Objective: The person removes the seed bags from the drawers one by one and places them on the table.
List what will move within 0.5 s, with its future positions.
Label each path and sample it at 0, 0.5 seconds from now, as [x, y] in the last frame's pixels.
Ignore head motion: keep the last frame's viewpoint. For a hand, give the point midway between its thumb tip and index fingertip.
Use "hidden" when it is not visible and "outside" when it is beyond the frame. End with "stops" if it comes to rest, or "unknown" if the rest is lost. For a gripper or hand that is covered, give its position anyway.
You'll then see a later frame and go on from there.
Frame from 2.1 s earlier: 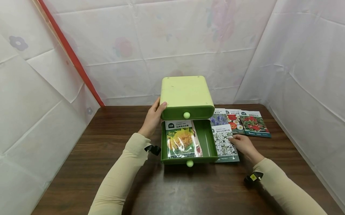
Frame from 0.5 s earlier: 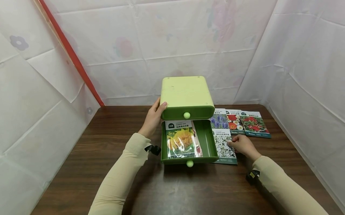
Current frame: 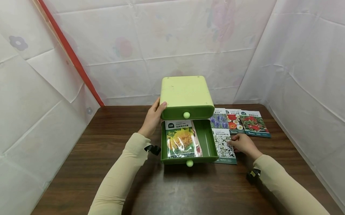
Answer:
right hand: [226, 142] [228, 124]

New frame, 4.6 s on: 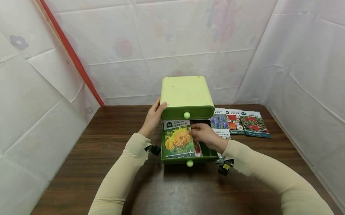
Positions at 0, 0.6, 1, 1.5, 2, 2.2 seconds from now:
yellow sunflower seed packet: [178, 139] [179, 139] [183, 137] [189, 141] [196, 144] [201, 140]
right hand: [186, 129] [187, 136] [191, 132] [193, 136] [200, 137] [206, 134]

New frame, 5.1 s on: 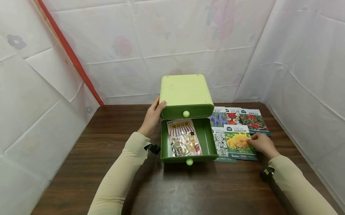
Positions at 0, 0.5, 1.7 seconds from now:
right hand: [246, 142] [247, 141] [218, 115]

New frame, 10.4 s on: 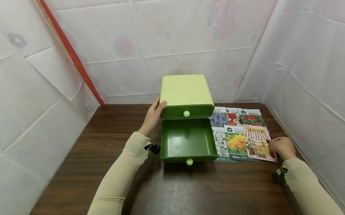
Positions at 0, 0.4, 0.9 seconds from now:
right hand: [269, 148] [270, 138] [241, 121]

